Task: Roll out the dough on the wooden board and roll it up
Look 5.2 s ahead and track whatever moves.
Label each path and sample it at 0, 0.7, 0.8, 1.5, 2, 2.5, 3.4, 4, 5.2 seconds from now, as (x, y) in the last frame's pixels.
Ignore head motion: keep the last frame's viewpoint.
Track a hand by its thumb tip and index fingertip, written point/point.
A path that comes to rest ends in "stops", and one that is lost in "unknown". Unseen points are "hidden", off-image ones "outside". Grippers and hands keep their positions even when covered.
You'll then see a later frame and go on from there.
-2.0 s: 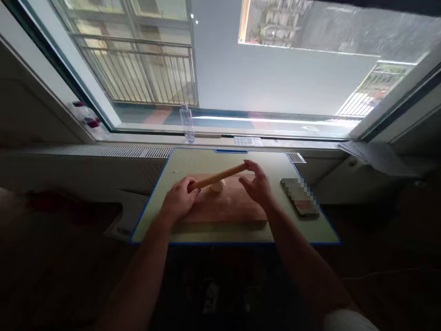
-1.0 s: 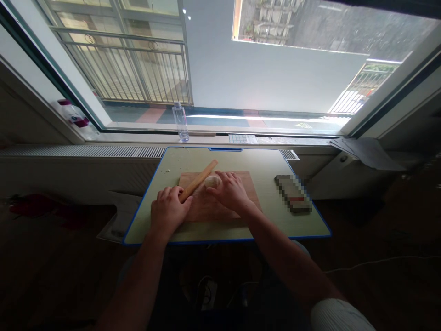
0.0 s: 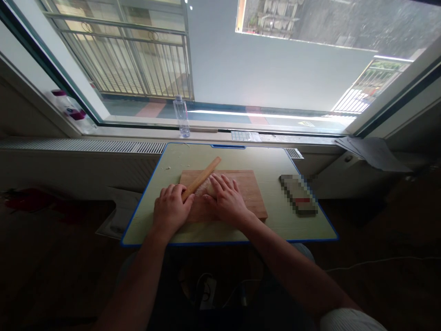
wooden rolling pin: (197, 182) (197, 182) (197, 182) (205, 176) (221, 186) (219, 181) (220, 191) (219, 198) (220, 195)
left hand: (190, 194)/(186, 191) (191, 194)/(186, 191) (190, 194)/(186, 191) (194, 188)/(191, 182) (207, 184)/(207, 181) (202, 172)/(205, 166) (202, 183)/(204, 179) (204, 189)/(199, 192) (207, 182)/(201, 187)
right hand: (205, 195)/(208, 177) (198, 210)/(208, 181) (198, 211)/(208, 181) (215, 199)/(215, 186) (234, 178)/(231, 178) (234, 172)/(233, 163) (238, 181)/(237, 180) (231, 198)/(236, 193) (229, 194)/(233, 190)

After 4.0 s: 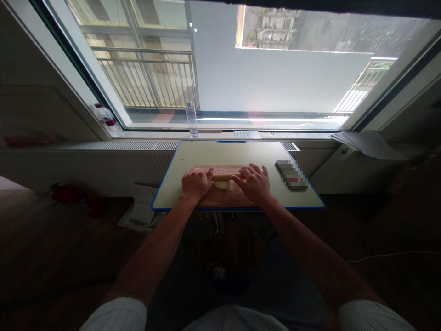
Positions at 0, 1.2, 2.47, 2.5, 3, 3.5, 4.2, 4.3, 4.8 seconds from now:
left hand: (211, 169)/(207, 175) (214, 164)/(209, 171) (217, 162)/(216, 161) (217, 162)/(216, 161) (215, 167)/(215, 167) (214, 170)/(214, 169) (216, 163)/(216, 161) stops
right hand: (233, 175)/(238, 174) (232, 173)/(235, 172) (237, 166)/(238, 164) (237, 167)/(237, 165) (238, 171)/(238, 170) (237, 173)/(237, 168) (234, 164)/(236, 159) stops

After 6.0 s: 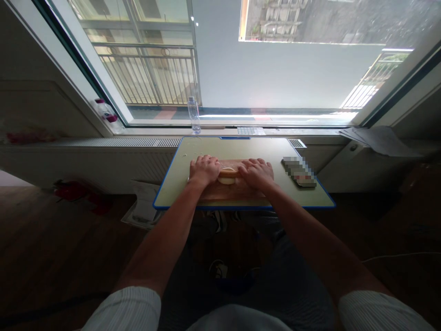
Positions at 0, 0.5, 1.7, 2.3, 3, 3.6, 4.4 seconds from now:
left hand: (217, 162)/(217, 162) (216, 167)/(216, 168) (216, 174)/(217, 171) (218, 165)/(218, 164) (220, 161)/(220, 159) (219, 157)/(219, 157) (218, 163)/(218, 162)
right hand: (241, 166)/(241, 165) (240, 170)/(243, 168) (240, 177)/(243, 172) (240, 168)/(240, 167) (238, 160)/(242, 156) (237, 158)/(242, 153) (241, 166)/(243, 163)

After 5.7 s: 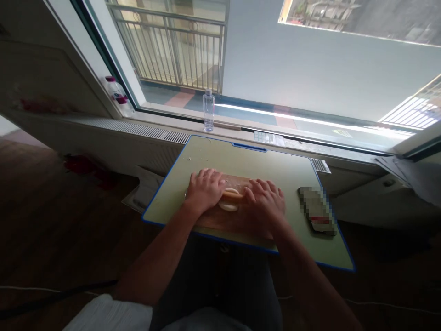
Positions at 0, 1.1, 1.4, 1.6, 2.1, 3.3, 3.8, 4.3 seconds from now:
wooden rolling pin: (234, 197) (234, 205) (234, 197) (235, 195) (235, 196) (235, 189) (235, 185) (235, 194)
left hand: (222, 180)/(222, 174) (223, 192)/(225, 185) (223, 180)/(223, 175) (223, 180)/(223, 174) (224, 181)/(224, 175) (225, 173)/(225, 168) (225, 169)/(225, 166) (225, 178)/(226, 173)
right hand: (248, 187)/(250, 180) (248, 200)/(251, 190) (248, 185)/(252, 177) (248, 185)/(252, 178) (249, 187)/(252, 181) (247, 180)/(251, 172) (247, 175)/(253, 168) (248, 185)/(251, 178)

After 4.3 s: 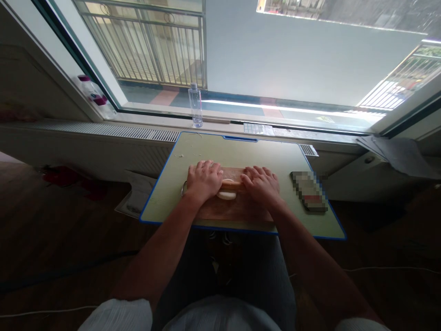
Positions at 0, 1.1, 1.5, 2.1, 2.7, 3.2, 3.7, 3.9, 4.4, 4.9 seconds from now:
wooden rolling pin: (232, 186) (233, 196) (233, 201) (235, 194) (236, 186) (237, 180) (235, 186) (235, 188) (231, 193) (230, 196)
left hand: (220, 171)/(220, 166) (221, 187)/(222, 179) (220, 195)/(220, 182) (222, 181)/(222, 172) (225, 168)/(225, 163) (229, 162)/(228, 157) (227, 168)/(228, 162) (225, 171)/(226, 165) (220, 177)/(222, 170) (217, 184)/(217, 175)
right hand: (243, 175)/(245, 169) (246, 192)/(250, 181) (248, 201)/(252, 186) (248, 190)/(252, 182) (249, 178)/(251, 170) (249, 171)/(252, 164) (248, 182)/(251, 176) (245, 187)/(249, 178) (242, 196)/(245, 183) (243, 199)/(246, 185)

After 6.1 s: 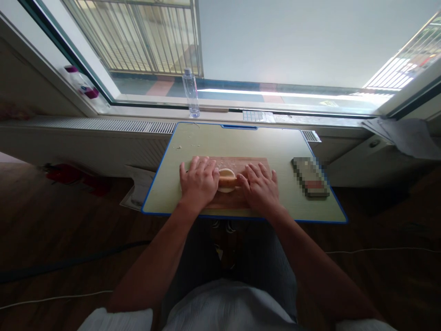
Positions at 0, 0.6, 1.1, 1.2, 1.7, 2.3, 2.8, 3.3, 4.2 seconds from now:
wooden rolling pin: (229, 182) (229, 171) (229, 168) (229, 169) (229, 176) (228, 180) (229, 187) (229, 188) (229, 176)
left hand: (216, 169)/(217, 161) (217, 155)/(216, 151) (219, 152)/(218, 148) (219, 153)/(218, 148) (218, 159)/(218, 154) (217, 169)/(217, 161) (218, 181)/(216, 168) (218, 183)/(215, 169) (218, 162)/(217, 155)
right hand: (241, 175)/(245, 166) (240, 161)/(243, 156) (240, 158)/(243, 151) (240, 158)/(243, 151) (239, 165)/(244, 157) (239, 175)/(243, 165) (241, 187)/(245, 172) (240, 189)/(245, 173) (239, 167)/(242, 160)

